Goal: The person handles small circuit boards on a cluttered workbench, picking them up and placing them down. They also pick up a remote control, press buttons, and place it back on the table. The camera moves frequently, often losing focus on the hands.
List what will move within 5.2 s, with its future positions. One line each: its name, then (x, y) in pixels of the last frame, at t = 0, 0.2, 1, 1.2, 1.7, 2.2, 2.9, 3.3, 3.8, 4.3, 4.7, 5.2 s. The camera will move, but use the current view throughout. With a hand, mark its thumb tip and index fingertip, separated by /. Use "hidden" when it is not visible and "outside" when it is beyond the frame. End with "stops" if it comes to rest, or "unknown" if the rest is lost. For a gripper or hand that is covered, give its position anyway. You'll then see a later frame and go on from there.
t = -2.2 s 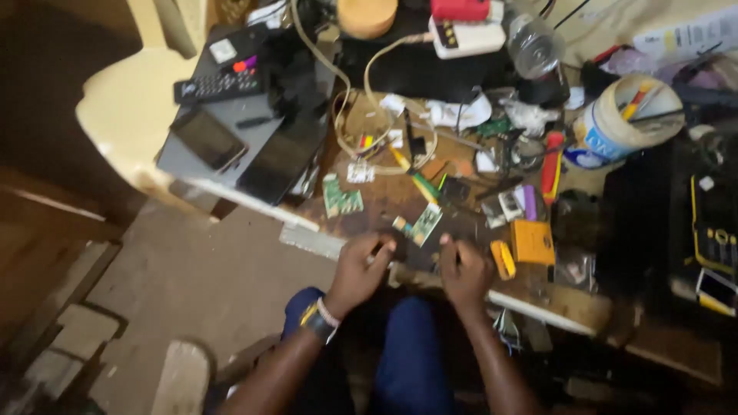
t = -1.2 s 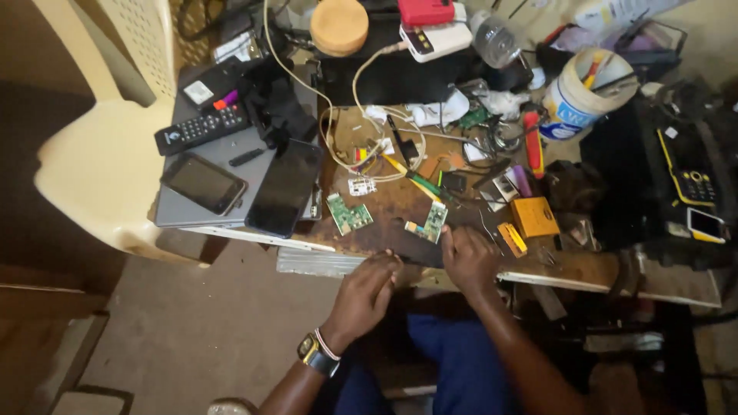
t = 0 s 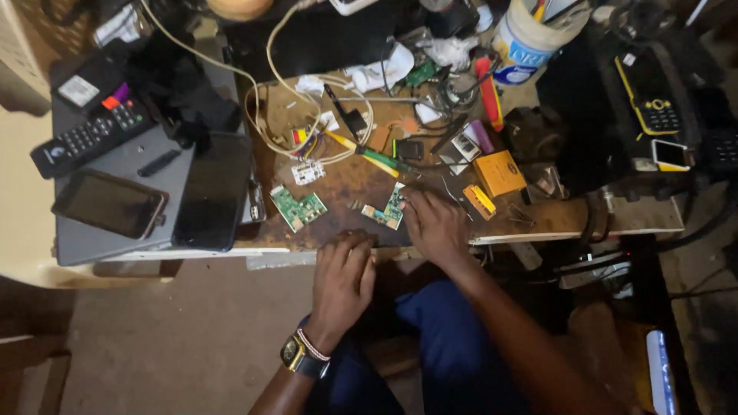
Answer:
left hand: (372, 259)/(375, 242) (374, 256)/(375, 239) (374, 255)/(375, 242) (374, 253)/(375, 241) (376, 253)/(376, 242) (376, 250)/(373, 250) (376, 263)/(376, 253) (390, 276)/(384, 240) (385, 290)/(385, 232) (383, 283)/(387, 229) stops
right hand: (405, 205)/(404, 197) (408, 207)/(408, 204) (414, 206)/(411, 199) (409, 206)/(412, 201) (417, 210)/(409, 196) (412, 209)/(414, 202) (408, 212)/(407, 197) (407, 213)/(400, 196) (409, 214)/(400, 194) (412, 209)/(405, 197) (411, 210)/(406, 196) (407, 208)/(415, 210)

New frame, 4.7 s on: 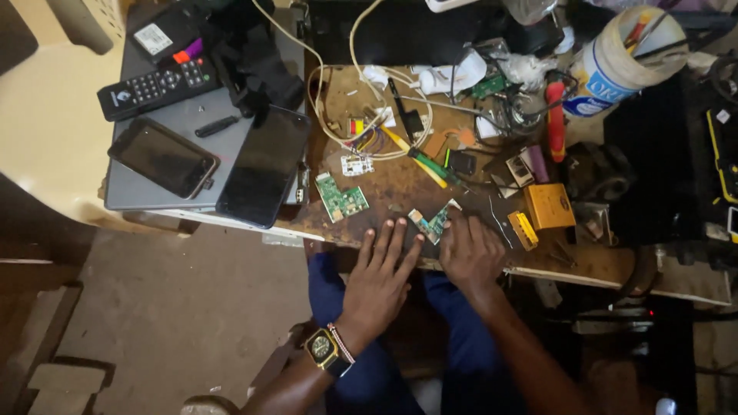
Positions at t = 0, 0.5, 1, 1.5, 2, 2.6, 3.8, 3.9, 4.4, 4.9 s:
right hand: (452, 222)/(449, 207) (448, 219)/(454, 223) (456, 212)/(455, 205) (446, 216)/(455, 213) (438, 216)/(455, 218) (431, 218)/(453, 215) (441, 218)/(455, 219) (443, 217)/(456, 221) (444, 217)/(456, 218) (443, 216)/(456, 225)

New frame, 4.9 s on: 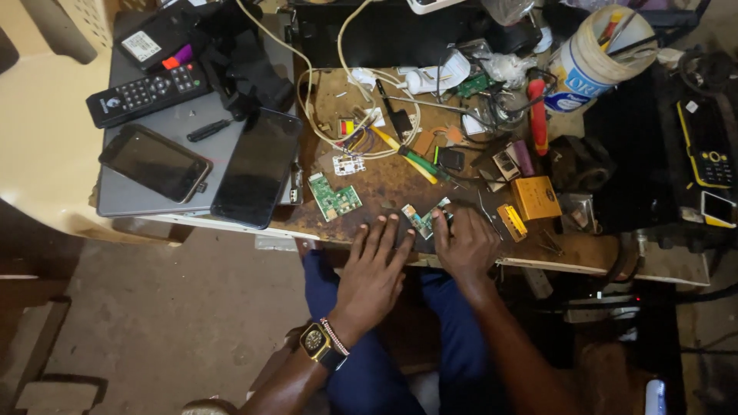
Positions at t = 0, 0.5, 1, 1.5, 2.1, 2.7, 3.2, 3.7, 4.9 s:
left hand: (402, 275)/(414, 233) (403, 277)/(415, 234) (396, 269)/(404, 239) (399, 266)/(399, 240) (382, 249)/(374, 247) (386, 255)/(389, 246) (373, 258)/(373, 257) (311, 299)/(318, 293) (320, 308)/(326, 294)
right hand: (435, 211)/(449, 220) (438, 213)/(449, 217) (441, 201)/(447, 215) (436, 204)/(449, 202) (437, 209)/(449, 215) (444, 210)/(448, 219) (445, 208)/(452, 221) (447, 212)/(453, 214) (497, 309)/(488, 297)

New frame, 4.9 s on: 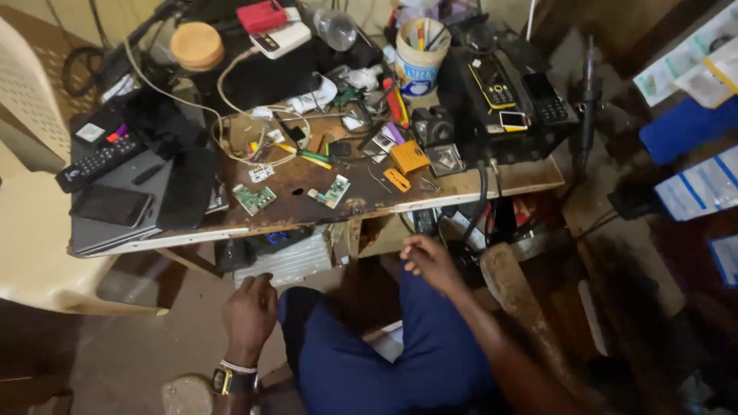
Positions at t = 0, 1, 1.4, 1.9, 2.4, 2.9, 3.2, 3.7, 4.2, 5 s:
black strap mount with phone holder: (171, 129) (171, 129) (171, 129) (171, 129) (171, 129) (171, 129) (171, 129) (171, 129) (161, 115) (168, 105)
left hand: (268, 287)/(271, 276) (306, 201)/(306, 212) (312, 189)/(309, 192) (306, 201)/(303, 210) (323, 193)/(313, 193) (312, 181)/(309, 188) (308, 179)/(305, 187) (212, 152)/(212, 149) (180, 124)/(162, 122) (179, 129)/(185, 138)
right hand: (409, 249)/(404, 244) (339, 188)/(353, 194) (341, 184)/(354, 194) (348, 175)/(360, 187) (354, 183)/(359, 185) (339, 182)/(347, 181) (340, 182)/(349, 182) (337, 181)/(347, 181) (332, 178)/(341, 180) (330, 175)/(338, 176)

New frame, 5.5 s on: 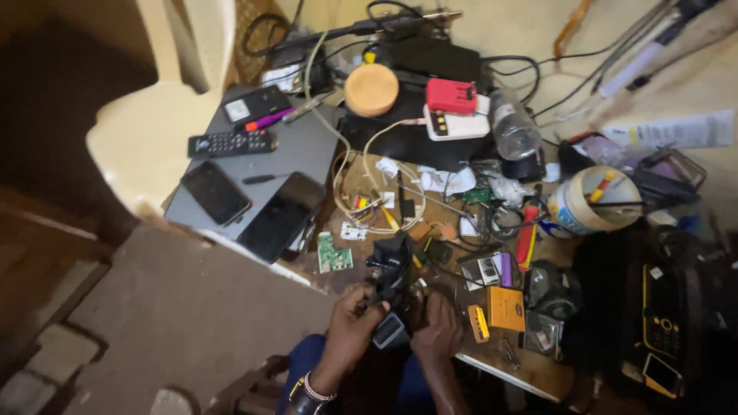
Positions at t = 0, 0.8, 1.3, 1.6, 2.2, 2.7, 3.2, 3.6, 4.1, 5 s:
black remote control: (231, 144) (231, 144) (238, 139) (250, 180) (287, 396) outside (273, 413) outside outside outside
black strap mount with phone holder: (392, 282) (415, 202) stops
left hand: (386, 304)/(387, 302) (270, 177)/(278, 166) (227, 152)/(224, 138) (255, 214)/(233, 178) (295, 413)/(288, 388) outside outside/(269, 397) outside/(254, 407) outside/(259, 388) outside
right hand: (421, 295)/(426, 299) (415, 290)/(423, 292) (415, 292)/(421, 297) (415, 292)/(422, 295) (415, 296)/(424, 301) (422, 335)/(428, 321) outside outside (430, 331)/(434, 327) (419, 350)/(427, 348)

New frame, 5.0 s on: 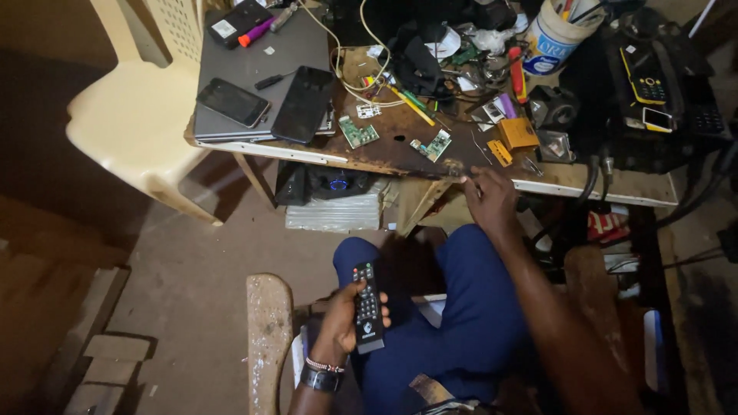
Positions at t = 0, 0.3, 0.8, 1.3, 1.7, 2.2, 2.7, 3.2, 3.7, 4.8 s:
left hand: (364, 284)/(381, 294) (364, 284)/(381, 292) (367, 283)/(384, 292) (367, 282)/(384, 292) (370, 288)/(384, 286) (370, 285)/(368, 271) (367, 280)/(372, 278) (364, 277)/(369, 277) (366, 278)/(368, 279) (378, 283)/(375, 284)
right hand: (464, 180)/(470, 180) (463, 178)/(468, 181) (463, 178)/(470, 191) (473, 165)/(484, 186) (462, 172)/(476, 187) (461, 173)/(472, 183) (461, 172)/(472, 184) (461, 172)/(471, 184) (460, 173)/(471, 184) (460, 169)/(470, 176)

